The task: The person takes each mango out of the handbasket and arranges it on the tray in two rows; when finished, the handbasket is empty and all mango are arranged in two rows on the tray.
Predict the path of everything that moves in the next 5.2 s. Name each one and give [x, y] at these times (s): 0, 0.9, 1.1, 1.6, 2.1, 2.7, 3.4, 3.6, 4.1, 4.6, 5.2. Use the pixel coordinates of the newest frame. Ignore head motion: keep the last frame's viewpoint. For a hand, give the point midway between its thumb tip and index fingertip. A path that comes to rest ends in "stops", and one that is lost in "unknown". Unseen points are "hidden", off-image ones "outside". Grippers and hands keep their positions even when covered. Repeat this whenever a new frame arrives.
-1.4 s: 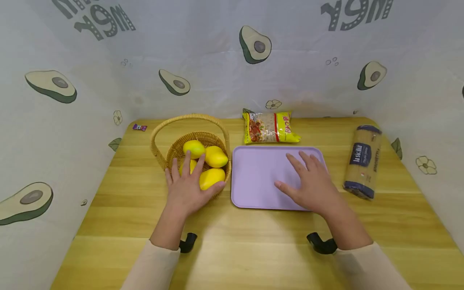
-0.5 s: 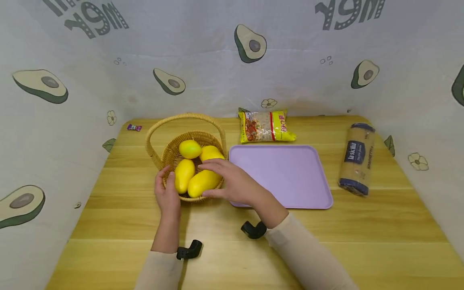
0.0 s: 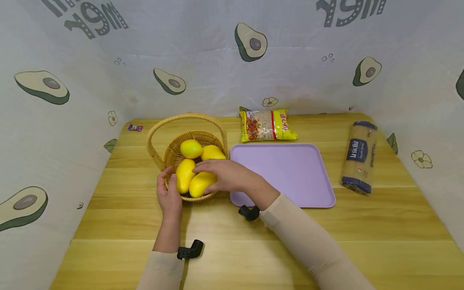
yellow mango: [202, 184] [200, 183] [201, 184] [201, 184] [198, 176] [213, 191] [258, 174] [258, 157] [246, 147] [241, 152] [238, 154]
right hand: [206, 184] [207, 183] [207, 184] [207, 185] [205, 177] [218, 192] [261, 164] [263, 145] [252, 136] [245, 140] [245, 143]

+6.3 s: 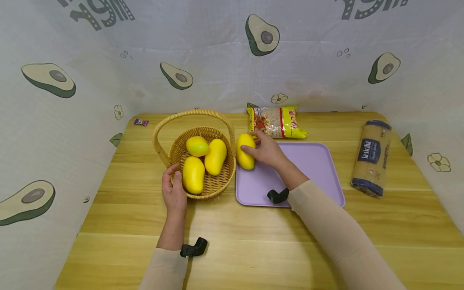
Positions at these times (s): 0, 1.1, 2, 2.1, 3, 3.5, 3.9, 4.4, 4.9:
yellow mango: [194, 175] [194, 175] [192, 174] [192, 174] [192, 174] [191, 174] [191, 173] [200, 172] [243, 187]
right hand: [254, 140] [227, 184] [192, 174] [192, 173] [191, 171] [191, 172] [193, 173] [205, 174] [248, 188]

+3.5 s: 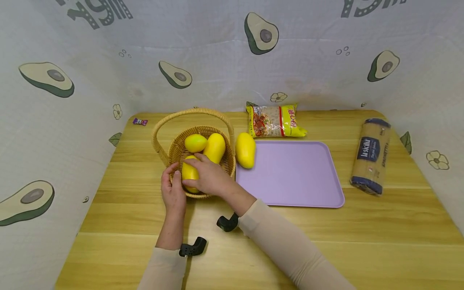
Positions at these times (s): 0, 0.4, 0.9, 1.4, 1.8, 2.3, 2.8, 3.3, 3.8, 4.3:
yellow mango: [191, 173] [191, 172] [199, 171] [243, 186] [275, 160] [294, 148] [295, 151] [298, 150] stops
right hand: [191, 172] [193, 172] [205, 173] [248, 187] [283, 157] [304, 143] [306, 146] [310, 145] stops

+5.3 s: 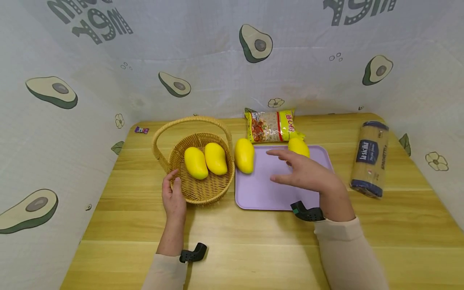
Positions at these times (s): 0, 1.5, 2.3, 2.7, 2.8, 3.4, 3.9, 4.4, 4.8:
yellow mango: [196, 163] [193, 161] [192, 160] [192, 162] [193, 162] [192, 162] [191, 160] [189, 166] [201, 193]
right hand: [278, 166] [193, 162] [193, 162] [193, 163] [193, 163] [194, 165] [193, 163] [190, 169] [204, 197]

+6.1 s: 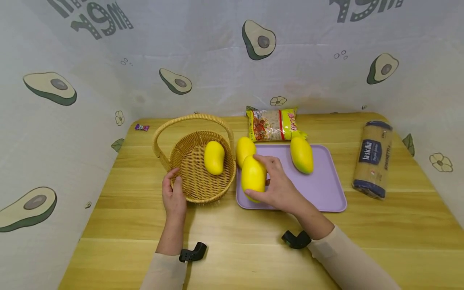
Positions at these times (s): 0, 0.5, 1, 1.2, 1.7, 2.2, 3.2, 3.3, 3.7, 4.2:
yellow mango: [254, 178] [248, 186] stops
right hand: [258, 175] [251, 183] [249, 185] [249, 185] [249, 186] [249, 186] [252, 190] [248, 196] [220, 209] [205, 173]

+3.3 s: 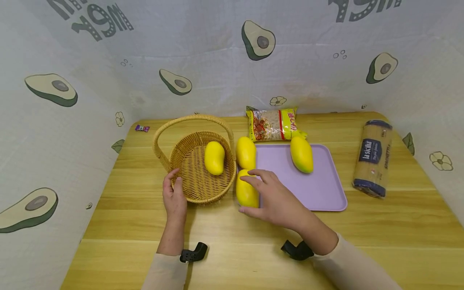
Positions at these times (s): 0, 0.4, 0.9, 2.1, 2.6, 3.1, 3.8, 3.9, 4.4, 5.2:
yellow mango: [215, 158] [215, 158] [215, 158] [208, 156] [206, 155] [206, 155] [205, 155] [206, 155] [202, 153] [216, 185]
right hand: [248, 195] [221, 209] [206, 173] [208, 153] [211, 152] [211, 153] [211, 153] [212, 153] [208, 150] [219, 182]

